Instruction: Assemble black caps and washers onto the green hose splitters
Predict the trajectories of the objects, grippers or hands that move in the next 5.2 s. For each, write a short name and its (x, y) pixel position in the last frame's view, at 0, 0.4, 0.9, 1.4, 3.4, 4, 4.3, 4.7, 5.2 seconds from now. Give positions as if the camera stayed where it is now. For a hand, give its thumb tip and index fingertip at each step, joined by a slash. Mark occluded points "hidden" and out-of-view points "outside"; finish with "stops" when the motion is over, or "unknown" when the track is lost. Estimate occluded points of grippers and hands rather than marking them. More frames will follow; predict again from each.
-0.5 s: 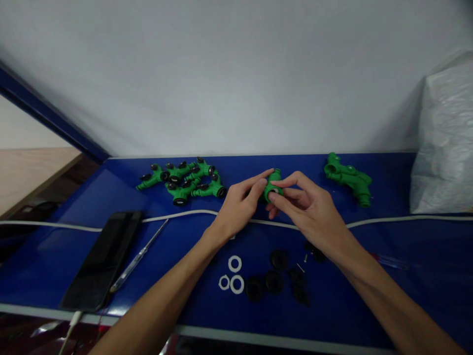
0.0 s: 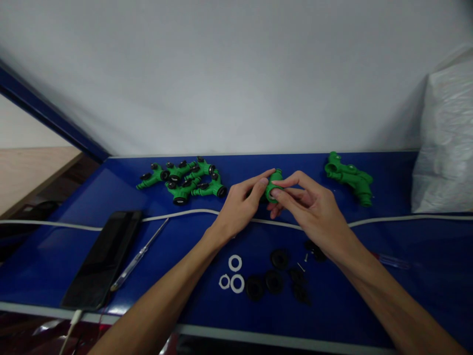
green hose splitter: (274, 186) (273, 186) (264, 186) (264, 187) (256, 191) (254, 192) (258, 195) (258, 195) (261, 198)
black threaded cap: (279, 258) (279, 258) (279, 258) (279, 258) (270, 184) (267, 190) (271, 193) (270, 190) (275, 196)
large white washer: (273, 193) (272, 193) (262, 182) (263, 182) hidden hidden hidden hidden hidden
left hand: (268, 179)/(276, 169) (266, 178)/(276, 171) (260, 170)/(275, 181) (264, 178)/(275, 183) (261, 173)/(265, 172) (261, 173)/(263, 174) (264, 177)/(267, 178) (263, 178)/(268, 180) (267, 180)/(271, 182)
right hand: (270, 191)/(277, 192) (270, 189)/(271, 189) (304, 167)/(291, 178) (331, 282)/(334, 260) (282, 190)/(265, 186) (272, 198)/(260, 183) (270, 203)/(270, 190) (273, 197)/(265, 184) (268, 203)/(275, 198)

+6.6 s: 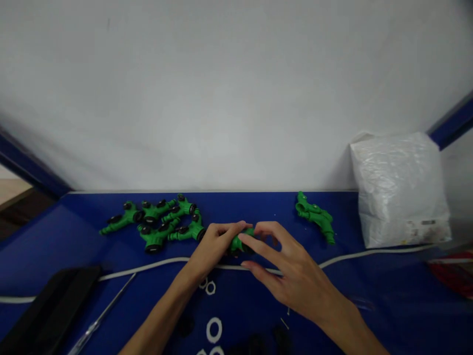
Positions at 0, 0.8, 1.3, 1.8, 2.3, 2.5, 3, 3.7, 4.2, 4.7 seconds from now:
green hose splitter: (240, 242) (241, 241) (242, 241) (244, 239) (245, 238) (243, 238) (241, 242) (244, 244) (246, 236) (245, 229)
left hand: (248, 220)/(253, 229) (246, 221)/(253, 230) (247, 222)/(253, 226) (247, 221)/(254, 222) (247, 222)/(253, 221) (246, 221)/(252, 221) (248, 221)/(256, 229) (253, 226)/(258, 227) (253, 222)/(253, 217) (249, 219)/(247, 206)
right hand: (251, 259)/(243, 235) (255, 253)/(242, 239) (253, 256)/(243, 238) (249, 254)/(247, 229) (248, 256)/(252, 234) (252, 252)/(245, 237) (252, 255)/(245, 233) (251, 251)/(252, 241) (252, 247)/(254, 237) (258, 242)/(254, 229)

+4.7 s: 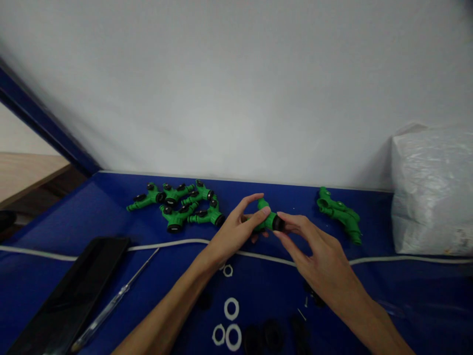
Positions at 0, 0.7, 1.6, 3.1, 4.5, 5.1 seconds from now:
green hose splitter: (264, 218) (268, 215) (266, 212) (255, 238) (255, 236) (262, 228)
black threaded cap: (279, 224) (287, 223) (280, 219) (271, 240) (269, 240) (273, 234)
left hand: (271, 208)/(266, 196) (284, 223)/(273, 193) (274, 213)/(269, 193) (269, 221)/(277, 225) (262, 221)/(272, 225) (261, 216)/(272, 215)
right hand: (279, 232)/(275, 219) (285, 221)/(287, 231) (279, 229)/(282, 218) (271, 249)/(262, 229) (267, 247)/(260, 231) (265, 241)/(271, 232)

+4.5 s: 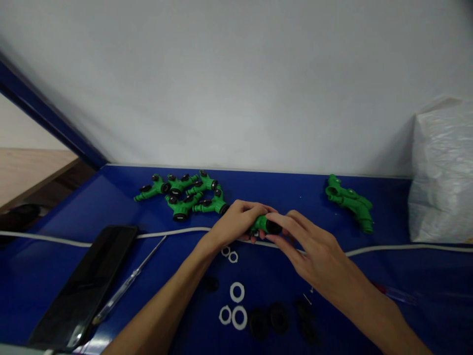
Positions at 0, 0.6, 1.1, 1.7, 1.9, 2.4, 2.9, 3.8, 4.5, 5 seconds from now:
green hose splitter: (259, 224) (267, 216) (269, 214) (257, 206) (258, 207) (259, 210) (265, 212) (268, 216) (270, 220) (272, 220)
black threaded cap: (273, 227) (278, 221) (281, 220) (270, 202) (271, 204) (271, 207) (276, 212) (280, 218) (281, 223) (282, 225)
small white washer: (233, 256) (233, 256) (233, 256) (233, 256) (235, 257) (245, 262) (277, 214) (280, 220) (282, 225) (282, 226)
left hand: (266, 209)/(277, 213) (266, 204)/(276, 204) (266, 204)/(276, 200) (259, 190)/(270, 190) (262, 192)/(274, 193) (265, 194)/(275, 195) (270, 197)/(277, 198) (272, 202)/(281, 202) (275, 206)/(283, 204) (276, 207)/(282, 208)
right hand: (271, 234)/(264, 219) (270, 228)/(276, 219) (273, 225)/(279, 219) (251, 270)/(233, 264) (252, 271)/(234, 269) (252, 267)/(245, 273) (286, 222)/(276, 218) (283, 221)/(276, 225) (279, 223)/(283, 210) (278, 225)/(280, 218)

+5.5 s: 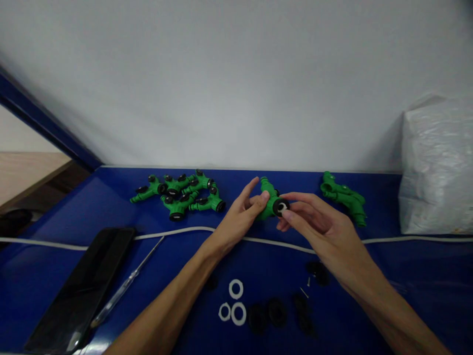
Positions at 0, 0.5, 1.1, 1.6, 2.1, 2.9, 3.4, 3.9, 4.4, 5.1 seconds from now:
green hose splitter: (268, 199) (268, 201) (269, 201) (275, 197) (272, 208) (274, 208) (273, 208) (273, 209) (268, 207) (268, 197)
black threaded cap: (281, 207) (274, 215) (278, 215) (288, 204) (282, 213) (284, 214) (284, 215) (284, 215) (276, 206) (284, 209)
small white washer: (282, 207) (281, 212) (279, 217) (288, 204) (283, 214) hidden hidden hidden (276, 206) (285, 209)
left hand: (270, 192)/(264, 179) (274, 195)/(276, 191) (275, 198)/(276, 195) (273, 203)/(267, 197) (280, 200)/(272, 206) (279, 202)/(272, 207) (280, 202)/(272, 206) (280, 202)/(274, 208) (271, 194)/(267, 191) (271, 204)/(271, 192)
right hand: (281, 212)/(278, 200) (273, 216)/(275, 206) (274, 215)/(280, 210) (285, 206)/(283, 196) (280, 215)/(279, 207) (280, 216)/(281, 211) (280, 217)/(282, 214) (280, 217)/(283, 214) (279, 216)/(275, 200) (280, 208)/(280, 200)

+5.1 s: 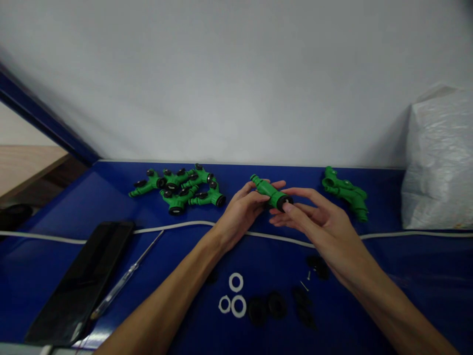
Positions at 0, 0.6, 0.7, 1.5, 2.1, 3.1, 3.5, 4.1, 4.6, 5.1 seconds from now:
green hose splitter: (269, 191) (268, 200) (269, 200) (271, 201) (280, 189) (276, 191) (276, 191) (259, 200) (270, 199) (275, 201)
black threaded cap: (285, 203) (282, 205) (284, 205) (283, 209) (289, 200) (286, 206) (286, 206) (268, 211) (279, 205) (286, 206)
small white washer: (286, 203) (281, 205) (283, 205) (286, 203) (289, 201) hidden hidden (268, 211) (281, 205) hidden
left hand: (272, 198)/(272, 186) (274, 192)/(268, 188) (273, 193)/(268, 189) (275, 192)/(264, 199) (281, 204)/(282, 187) (284, 201)/(283, 194) (280, 197)/(282, 196) (272, 184)/(276, 200) (275, 190)/(264, 195) (279, 192)/(266, 202)
right hand: (282, 202)/(281, 194) (280, 204)/(282, 199) (278, 206)/(282, 200) (278, 207)/(279, 196) (284, 202)/(289, 192) (280, 207)/(288, 206) (283, 204)/(288, 202) (274, 211)/(273, 204) (279, 206)/(276, 195) (282, 205)/(279, 195)

